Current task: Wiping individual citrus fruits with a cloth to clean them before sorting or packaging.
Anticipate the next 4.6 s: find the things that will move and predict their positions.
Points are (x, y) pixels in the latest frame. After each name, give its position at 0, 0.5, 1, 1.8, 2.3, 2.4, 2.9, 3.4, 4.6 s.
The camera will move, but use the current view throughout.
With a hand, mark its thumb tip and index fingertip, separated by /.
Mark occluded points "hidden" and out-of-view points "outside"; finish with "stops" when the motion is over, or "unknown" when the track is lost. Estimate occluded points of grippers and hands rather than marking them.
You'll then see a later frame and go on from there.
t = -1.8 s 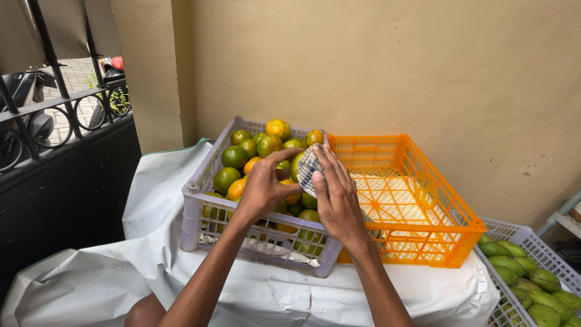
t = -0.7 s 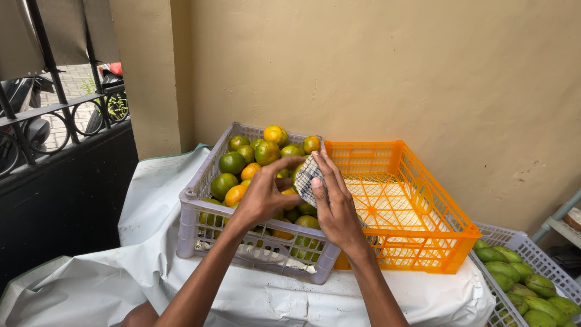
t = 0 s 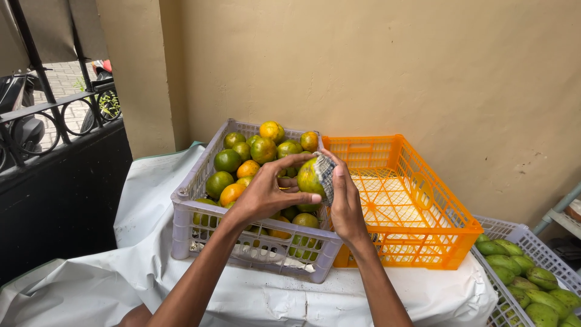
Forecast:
checkered cloth: (325, 174) (315, 173) (321, 177) (308, 172) (311, 175) (314, 173) (309, 176) stops
green-yellow citrus fruit: (311, 177) (306, 178) (311, 182) (303, 161) (307, 166) (309, 174) (304, 166) (305, 175) (308, 173)
left hand: (320, 203)/(315, 156) (314, 199)/(302, 160) (318, 202)/(310, 157) (309, 189)/(300, 143) (313, 192)/(305, 150) (317, 201)/(313, 158) (310, 186)/(298, 148) (314, 196)/(306, 155) (315, 197)/(310, 153)
right hand: (341, 167)/(324, 144) (326, 167)/(313, 150) (334, 168)/(318, 149) (319, 172)/(312, 142) (321, 172)/(317, 143) (326, 169)/(319, 144) (320, 173)/(321, 146) (324, 172)/(320, 152) (324, 169)/(317, 146)

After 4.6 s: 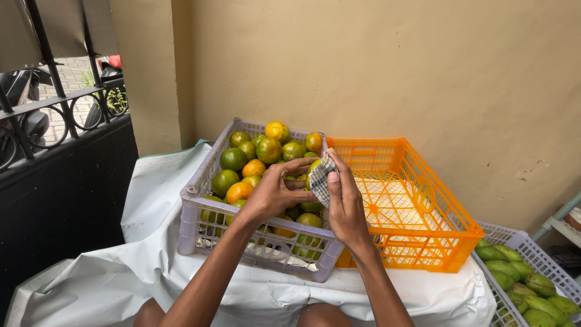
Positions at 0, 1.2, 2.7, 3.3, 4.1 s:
checkered cloth: (321, 180) (329, 173) (320, 175) (318, 176) (340, 181)
green-yellow citrus fruit: (316, 174) (319, 180) (313, 177) (312, 171) (329, 194)
left hand: (322, 198)/(318, 155) (327, 202)/(320, 159) (321, 193)/(313, 154) (320, 196)/(311, 154) (330, 216)/(330, 170)
right hand: (333, 171)/(326, 148) (345, 169)/(335, 148) (330, 175)/(330, 152) (328, 172)/(324, 145) (356, 175)/(336, 166)

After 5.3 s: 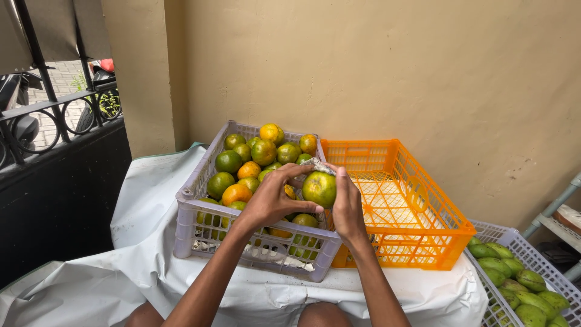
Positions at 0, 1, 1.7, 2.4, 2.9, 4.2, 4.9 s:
checkered cloth: (322, 167) (310, 171) (313, 172) (322, 172) (317, 172) (335, 181) (330, 185)
green-yellow citrus fruit: (320, 188) (308, 185) (311, 187) (318, 185) (314, 190) (321, 191) (315, 189)
left hand: (321, 210)/(315, 165) (311, 201)/(304, 159) (318, 206)/(311, 160) (320, 209)/(313, 162) (315, 214)/(311, 168) (315, 214)/(321, 168) (312, 212)/(312, 166)
right hand: (342, 174)/(321, 161) (311, 179)/(302, 156) (319, 176)/(315, 152) (331, 174)/(322, 161) (330, 176)/(318, 158) (340, 170)/(333, 172) (328, 183)/(325, 165)

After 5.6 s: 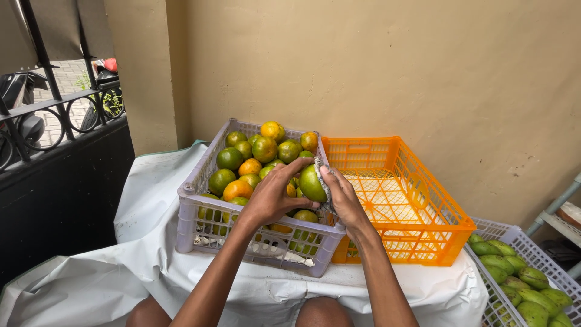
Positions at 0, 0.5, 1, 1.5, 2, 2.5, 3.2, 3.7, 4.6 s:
checkered cloth: (323, 183) (335, 174) (332, 175) (332, 171) (327, 178) (318, 173) (326, 175) (325, 187) (323, 169)
green-yellow citrus fruit: (313, 183) (320, 180) (317, 182) (316, 179) (318, 194) (302, 167) (312, 177) (316, 192) (307, 166)
left hand: (311, 207)/(312, 164) (317, 202)/(317, 158) (317, 206)/(316, 159) (316, 202)/(313, 157) (314, 215)/(319, 172) (310, 188)/(300, 151) (320, 199)/(314, 155) (315, 215)/(317, 170) (316, 186)/(302, 146)
right hand: (325, 168)/(312, 172) (336, 169)/(327, 166) (335, 166)/(328, 160) (337, 168)/(323, 165) (329, 168)/(317, 187) (323, 175)/(311, 153) (342, 171)/(328, 154) (333, 171)/(319, 154) (327, 172)/(326, 148)

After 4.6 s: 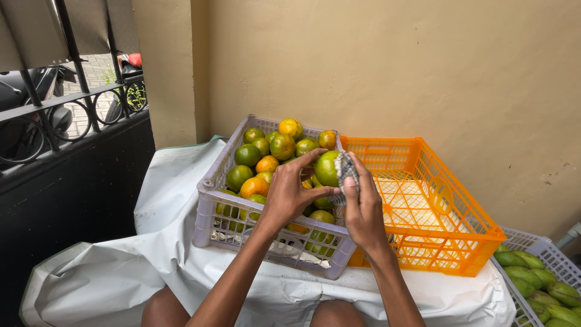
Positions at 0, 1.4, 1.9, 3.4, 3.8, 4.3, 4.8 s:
checkered cloth: (346, 173) (344, 176) (351, 183) (362, 213) (413, 191) (438, 185) (416, 199)
green-yellow citrus fruit: (330, 169) (343, 204) hidden hidden hidden hidden (441, 174)
left hand: (337, 190)/(325, 148) (336, 207)/(335, 165) (340, 204)/(334, 159) (354, 212)/(350, 164) (340, 200)/(330, 156) (345, 208)/(337, 167) (363, 198)/(361, 165)
right hand: (351, 176)/(350, 151) (344, 180)/(345, 157) (364, 176)/(350, 160) (366, 163)/(350, 179) (437, 136)/(420, 157) (440, 195)/(439, 187) (424, 207)/(418, 207)

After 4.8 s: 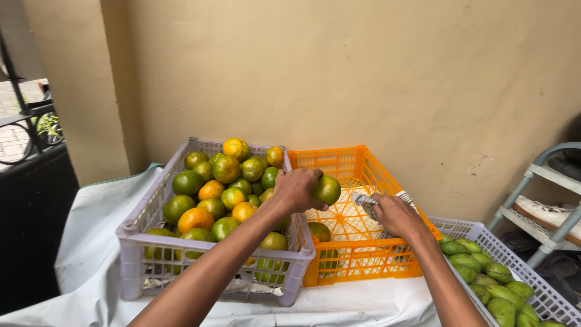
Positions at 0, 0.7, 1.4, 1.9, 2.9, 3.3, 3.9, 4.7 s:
checkered cloth: (372, 204) (373, 249) (379, 248) (389, 221) (344, 224) (344, 223) (343, 221) (290, 184)
green-yellow citrus fruit: (326, 190) (314, 242) stops
dark green citrus fruit: (226, 230) (226, 230) (226, 230) (226, 230) (226, 230) (252, 225) (264, 208) (267, 196)
left hand: (324, 209)/(320, 177) (315, 227)/(312, 226) (315, 214)/(336, 203) (230, 216)/(233, 200) (242, 241)/(239, 223) (247, 240)/(241, 220) (266, 227)/(262, 190) (267, 220)/(269, 177)
right hand: (380, 211)/(375, 212) (374, 245)/(373, 237) (384, 243)/(382, 239) (403, 218)/(393, 215) (360, 215)/(357, 214) (360, 215)/(356, 215) (357, 214)/(356, 220) (288, 197)/(282, 185)

